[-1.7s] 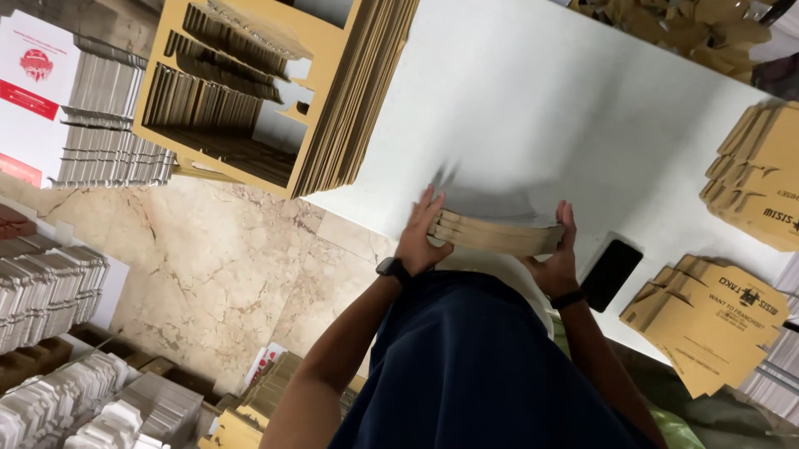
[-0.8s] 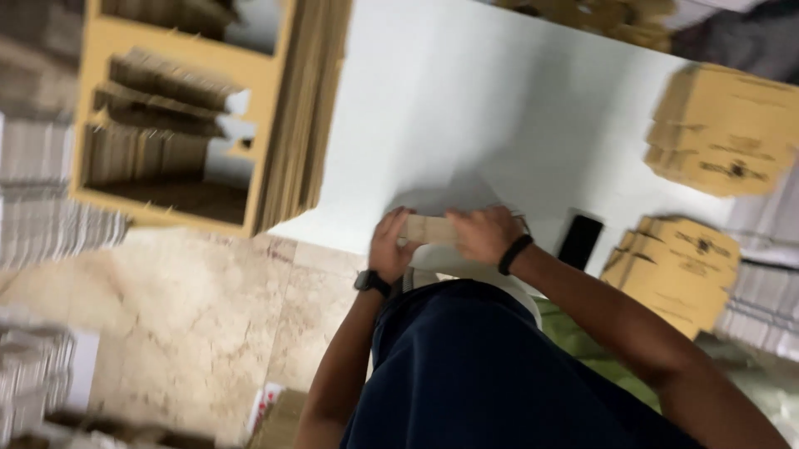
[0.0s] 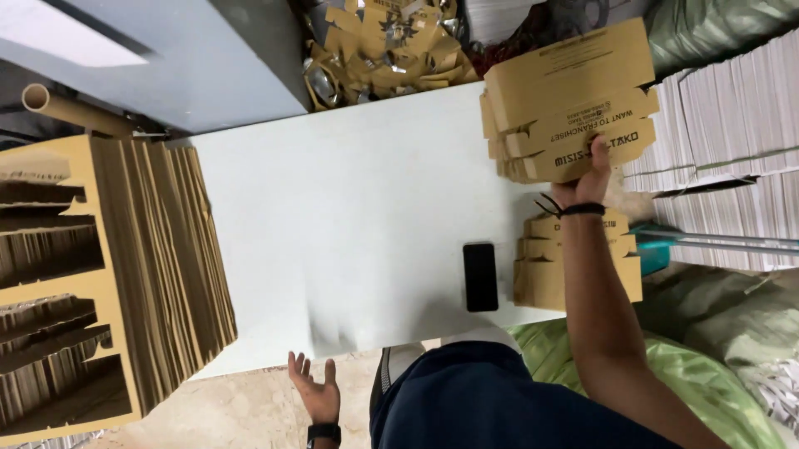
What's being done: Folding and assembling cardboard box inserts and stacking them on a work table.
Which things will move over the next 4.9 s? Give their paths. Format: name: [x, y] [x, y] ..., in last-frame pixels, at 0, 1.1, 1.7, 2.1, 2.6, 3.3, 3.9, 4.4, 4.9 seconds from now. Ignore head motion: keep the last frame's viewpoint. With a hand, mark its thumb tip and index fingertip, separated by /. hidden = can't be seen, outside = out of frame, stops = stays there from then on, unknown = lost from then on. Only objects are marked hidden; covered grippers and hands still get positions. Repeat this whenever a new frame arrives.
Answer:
bundle of brown die-cut box blanks: [572, 100] [553, 114] stops
bundle of brown die-cut box blanks: [568, 259] [578, 265] [596, 301] [614, 267] [376, 313] [345, 312] [338, 314] [331, 324] [329, 319]
left hand: [330, 362]/[289, 352] [552, 288]/[522, 255] [553, 301]/[531, 283] [551, 309]/[523, 254] [348, 361]/[313, 320] [333, 335]/[284, 315] [325, 335]/[284, 313] [326, 349]/[291, 308] [334, 301]/[342, 279]
right hand: [598, 139]/[587, 121] [609, 250]/[618, 258] [624, 312]/[627, 311] [561, 274]/[562, 262] [434, 298]/[434, 260] [381, 306]/[386, 249] [372, 308]/[382, 254] [372, 308]/[376, 262] [355, 317]/[352, 291]

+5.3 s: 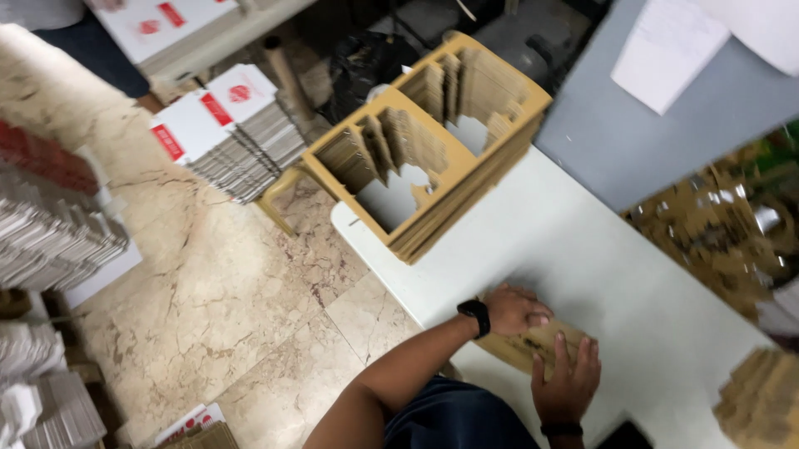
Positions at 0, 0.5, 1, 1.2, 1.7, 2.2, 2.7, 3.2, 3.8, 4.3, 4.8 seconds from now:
bundle of brown die-cut box blanks: [534, 339] [542, 330] [533, 349] [530, 347] [525, 337] [537, 329] [529, 337] [539, 340] [539, 345] [529, 342] [552, 353]
left hand: [545, 323]/[551, 319] [543, 309]/[556, 301] [529, 381]/[542, 336] [530, 367]/[531, 340] [532, 328]/[545, 323] [535, 311]/[549, 299] [539, 314]/[543, 289] [540, 330]/[544, 301] [511, 355]/[513, 300] [503, 348]/[500, 319] [508, 360]/[504, 312]
right hand: [537, 354]/[560, 338] [530, 358]/[549, 352] [529, 366]/[577, 350] [533, 370]/[572, 349] [535, 357]/[551, 340] [529, 373]/[539, 359] [511, 395]/[519, 394] [528, 391]/[527, 391] [536, 362]/[591, 343] [520, 366]/[532, 315] [560, 383]/[575, 363]

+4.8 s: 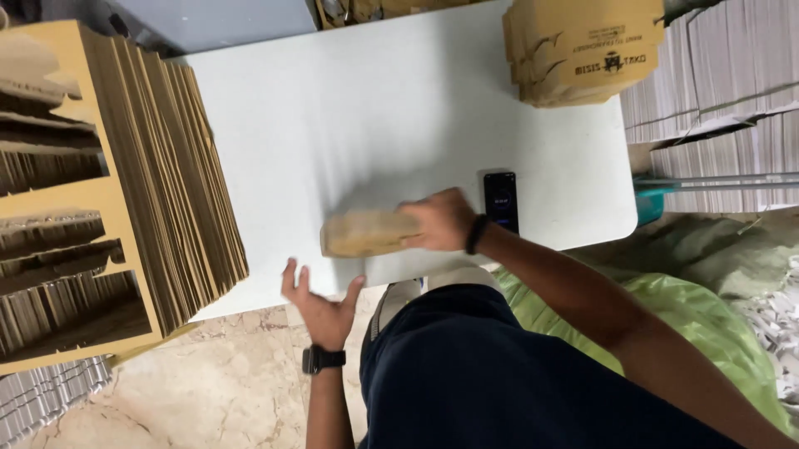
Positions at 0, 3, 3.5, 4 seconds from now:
right hand: [407, 244]/[402, 216] [345, 356]/[335, 350] [173, 362]/[175, 347] [136, 402]/[141, 396]

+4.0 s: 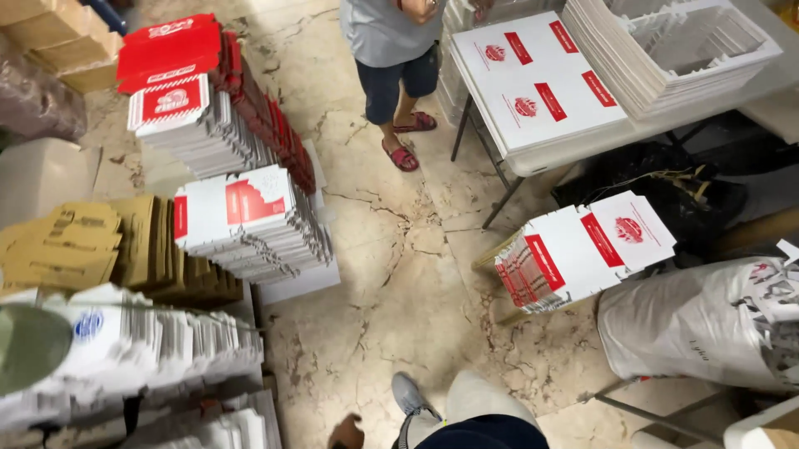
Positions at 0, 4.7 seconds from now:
left hand: [359, 430]/[364, 420] [90, 119]/[100, 125]
right hand: outside/[662, 442] [2, 101]/[4, 105]

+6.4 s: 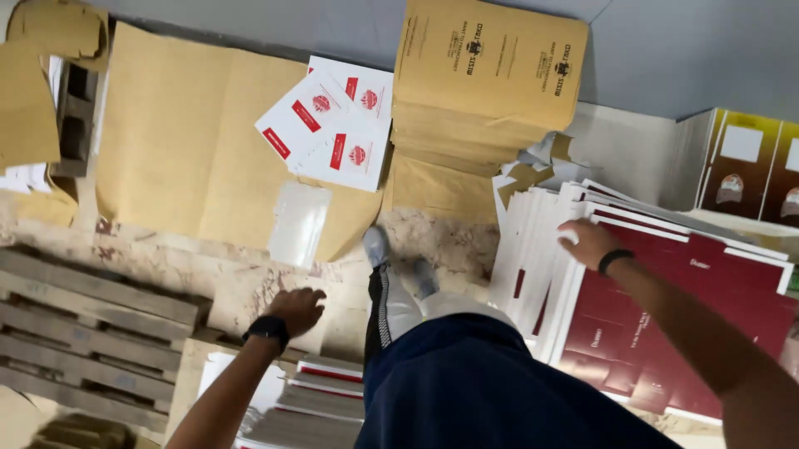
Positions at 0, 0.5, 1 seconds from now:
stack of large brown printed cardboard sheets: [491, 60] [491, 60] [498, 36]
left hand: [320, 308]/[322, 297] [369, 166]/[365, 154] [421, 54]/[399, 71]
right hand: [562, 237]/[558, 228] [553, 182]/[563, 185] [568, 27]/[577, 46]

